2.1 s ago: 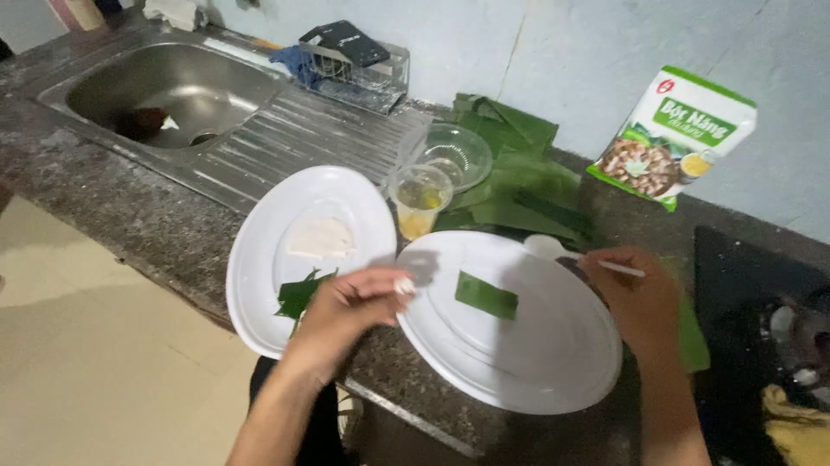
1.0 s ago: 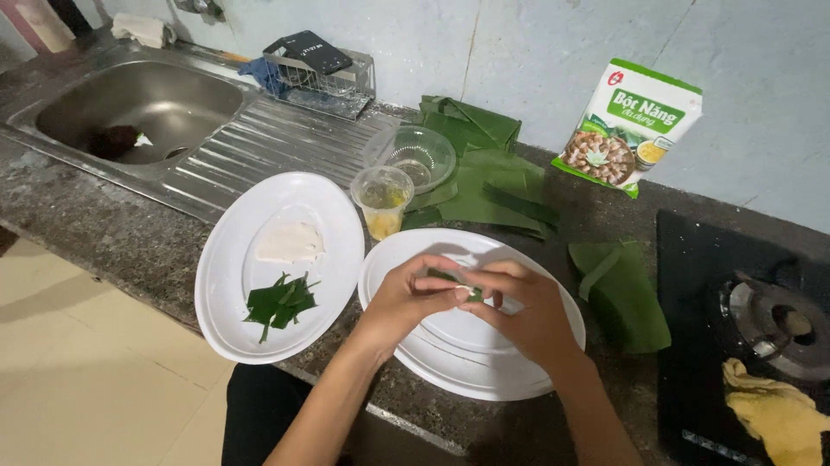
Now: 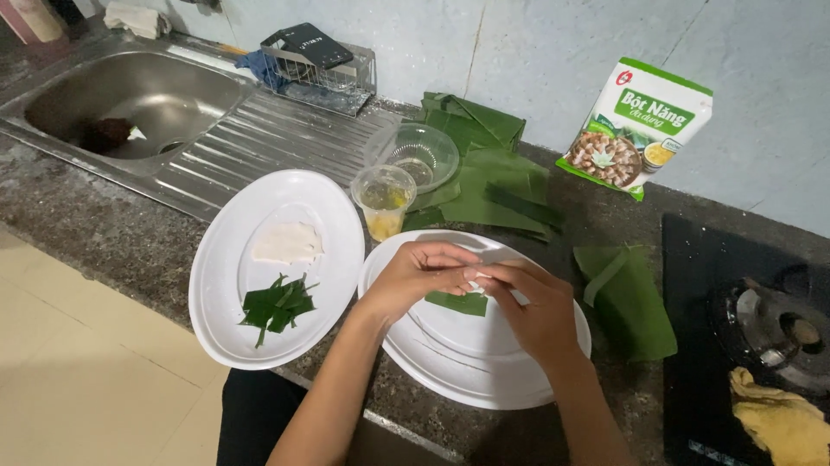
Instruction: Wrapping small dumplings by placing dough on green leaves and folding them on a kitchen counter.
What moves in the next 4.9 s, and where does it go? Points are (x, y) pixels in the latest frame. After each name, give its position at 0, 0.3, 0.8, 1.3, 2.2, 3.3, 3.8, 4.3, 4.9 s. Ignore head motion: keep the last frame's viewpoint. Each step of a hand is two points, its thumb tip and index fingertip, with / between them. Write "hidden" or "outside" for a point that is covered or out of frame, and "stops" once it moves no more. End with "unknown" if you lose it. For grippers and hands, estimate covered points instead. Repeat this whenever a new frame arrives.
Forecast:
small piece of white dough: (477, 277) (480, 266) (478, 276) (473, 265) (313, 248) (488, 265) (485, 276) stops
left hand: (475, 281)/(479, 261) (472, 274)/(474, 257) (470, 281)/(472, 260) (467, 271)/(467, 257) (305, 251)/(323, 237) (491, 276)/(489, 233) (490, 284)/(489, 234) stops
right hand: (481, 282)/(476, 268) (485, 279)/(485, 267) (478, 282)/(474, 270) (497, 274)/(497, 264) (303, 250)/(319, 254) (481, 269)/(482, 254) (477, 279)/(477, 266) (477, 279)/(474, 268) (484, 279)/(478, 265)

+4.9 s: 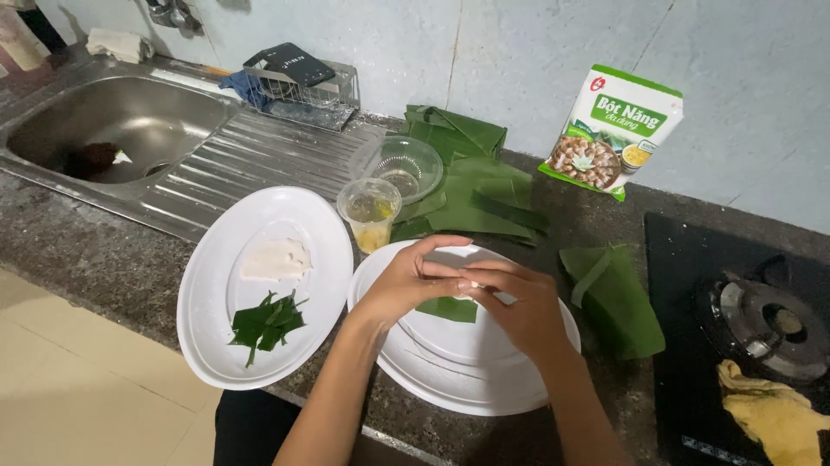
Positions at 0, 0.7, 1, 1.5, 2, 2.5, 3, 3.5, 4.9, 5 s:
left hand: (469, 292)/(469, 244) (465, 277)/(467, 264) (469, 279)/(473, 263) (468, 284)/(468, 250) (472, 296)/(472, 248) (472, 295)/(471, 243) (469, 286)/(471, 259) (468, 275)/(472, 263) (474, 296)/(474, 249) (473, 297)/(474, 249)
right hand: (466, 288)/(459, 274) (481, 277)/(474, 272) (482, 277)/(468, 266) (466, 289)/(466, 267) (464, 289)/(459, 279) (465, 289)/(461, 276) (475, 283)/(468, 272) (483, 276)/(475, 268) (465, 292)/(460, 280) (465, 291)/(460, 283)

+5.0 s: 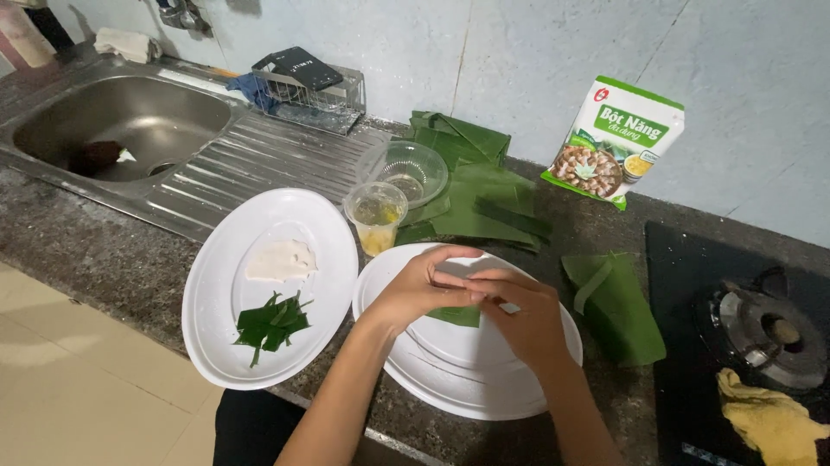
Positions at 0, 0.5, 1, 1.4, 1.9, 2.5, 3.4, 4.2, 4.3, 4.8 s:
small piece of white dough: (484, 296) (480, 283) (476, 276) (475, 276) (476, 292) (482, 291) (481, 287) (479, 274) (479, 276) (480, 288)
left hand: (479, 301)/(479, 253) (475, 290)/(476, 267) (473, 273)/(474, 265) (475, 282)/(477, 262) (476, 296)/(478, 255) (477, 297)/(476, 254) (478, 287)/(477, 260) (479, 279)/(480, 265) (478, 279)/(478, 265) (479, 296)/(477, 252)
right hand: (470, 295)/(465, 286) (477, 287)/(473, 279) (492, 277)/(480, 271) (475, 286)/(471, 268) (473, 291)/(467, 279) (467, 293)/(466, 278) (481, 288)/(473, 277) (480, 284)/(476, 264) (477, 289)/(473, 266) (475, 291)/(473, 277)

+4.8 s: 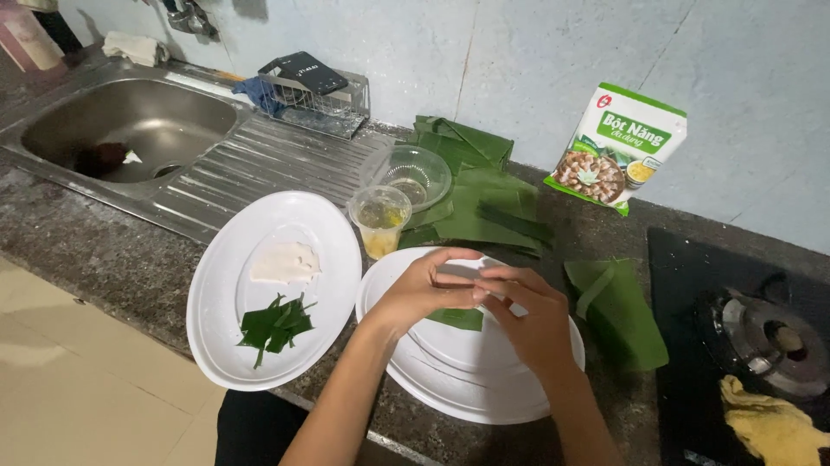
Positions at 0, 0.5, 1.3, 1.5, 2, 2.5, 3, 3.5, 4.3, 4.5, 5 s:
left hand: (482, 300)/(480, 257) (482, 304)/(484, 261) (479, 290)/(480, 269) (477, 285)/(479, 274) (481, 281)/(482, 275) (477, 297)/(480, 262) (480, 302)/(480, 258) (480, 309)/(480, 262) (477, 287)/(477, 269) stops

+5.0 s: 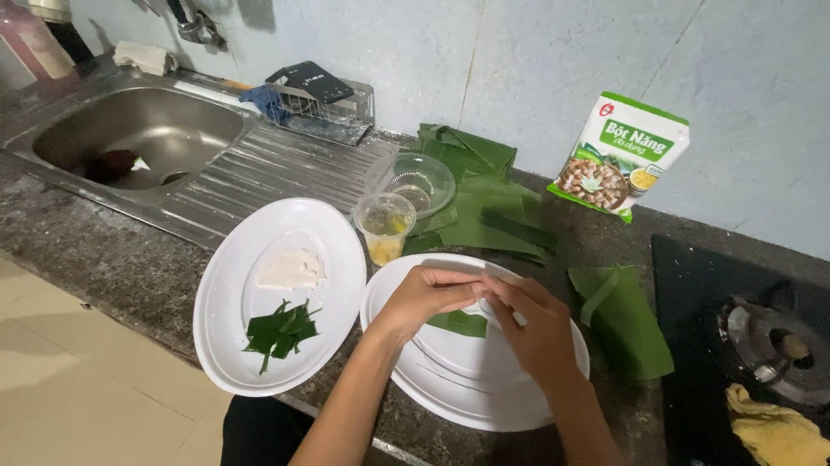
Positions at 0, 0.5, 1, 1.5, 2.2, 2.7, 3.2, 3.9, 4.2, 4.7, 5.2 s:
small piece of white dough: (482, 287) (486, 301) (490, 304) (489, 299) (486, 286) (481, 283) (486, 294) (489, 302) (492, 304) (494, 307) (488, 291)
left hand: (486, 291)/(487, 277) (486, 306)/(486, 267) (488, 308)/(488, 262) (483, 303)/(482, 256) (480, 290)/(480, 278) (480, 284)/(480, 276) (482, 298)/(484, 266) (486, 307)/(483, 263) (489, 310)/(487, 261) (490, 310)/(488, 260) (483, 298)/(482, 266)

